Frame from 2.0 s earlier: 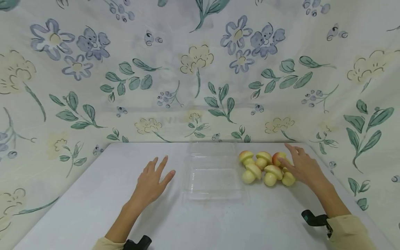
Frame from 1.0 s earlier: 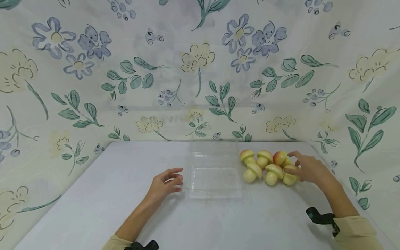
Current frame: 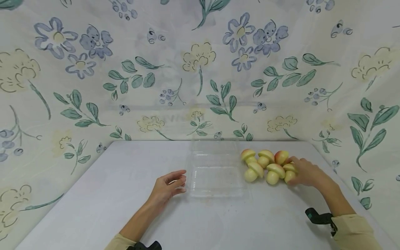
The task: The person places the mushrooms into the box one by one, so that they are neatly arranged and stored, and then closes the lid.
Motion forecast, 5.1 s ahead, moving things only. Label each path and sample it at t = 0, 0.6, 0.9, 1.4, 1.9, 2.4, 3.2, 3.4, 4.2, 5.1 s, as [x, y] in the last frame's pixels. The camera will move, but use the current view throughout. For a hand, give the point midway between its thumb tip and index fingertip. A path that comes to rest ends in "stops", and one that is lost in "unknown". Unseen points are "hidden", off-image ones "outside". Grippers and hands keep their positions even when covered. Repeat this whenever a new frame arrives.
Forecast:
yellow toy mushroom with blush cap: [291, 173] [291, 173] [290, 173] [291, 171] [292, 167] [290, 164] [278, 165] [274, 163] [251, 159] [227, 161]
right hand: [277, 173] [276, 173] [276, 173] [276, 171] [277, 167] [274, 163] [263, 164] [260, 163] [238, 158] [213, 161]

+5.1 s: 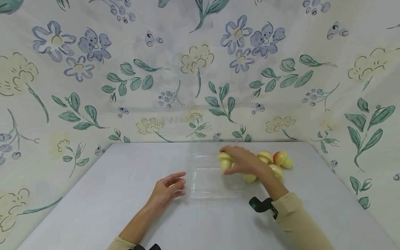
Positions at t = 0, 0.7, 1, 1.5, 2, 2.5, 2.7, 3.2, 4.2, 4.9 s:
yellow toy mushroom with blush cap: [226, 162] [208, 164] [201, 166] [198, 169] stops
right hand: [212, 162] [195, 164] [189, 166] [186, 169] [186, 167] [187, 167] [189, 166] [201, 163] [241, 163] [251, 165]

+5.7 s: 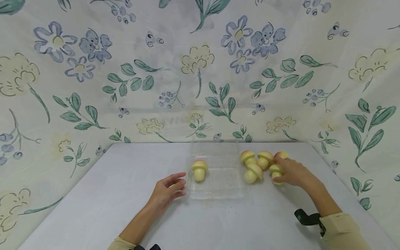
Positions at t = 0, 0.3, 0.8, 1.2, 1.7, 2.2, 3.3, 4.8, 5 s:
yellow toy mushroom with blush cap: [277, 174] [277, 173] [277, 173] [277, 174] [277, 173] [276, 171] [269, 167] [238, 162] [235, 163]
right hand: [262, 171] [261, 172] [261, 173] [261, 173] [262, 174] [261, 170] [256, 166] [224, 162] [221, 163]

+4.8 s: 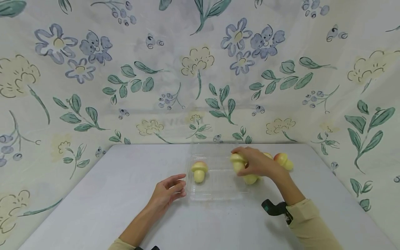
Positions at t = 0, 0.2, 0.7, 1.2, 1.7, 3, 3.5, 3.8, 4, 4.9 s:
yellow toy mushroom with blush cap: [238, 163] [235, 164] [228, 168] [223, 169] [215, 168] stops
right hand: [224, 163] [221, 164] [214, 167] [209, 169] [202, 167] [204, 166] [211, 161] [218, 160] [224, 160] [239, 168]

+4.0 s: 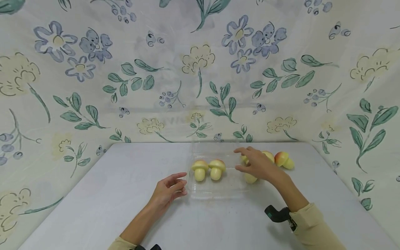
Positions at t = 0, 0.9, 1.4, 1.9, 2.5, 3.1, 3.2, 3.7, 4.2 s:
yellow toy mushroom with blush cap: [251, 177] [254, 174] [258, 176] [262, 176] [264, 176] [263, 176] [263, 176] [263, 175] [265, 170]
right hand: [224, 159] [239, 167] [242, 174] [245, 176] [250, 171] [248, 176] [248, 176] [248, 174] [249, 168]

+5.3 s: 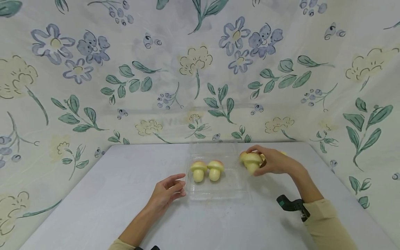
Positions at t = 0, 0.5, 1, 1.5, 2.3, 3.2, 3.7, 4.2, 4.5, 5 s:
yellow toy mushroom with blush cap: [252, 162] [241, 162] [232, 164] [229, 166] stops
right hand: [239, 164] [227, 163] [219, 165] [216, 164] [219, 162] [244, 153] [258, 153] [265, 153] [266, 156] [269, 160]

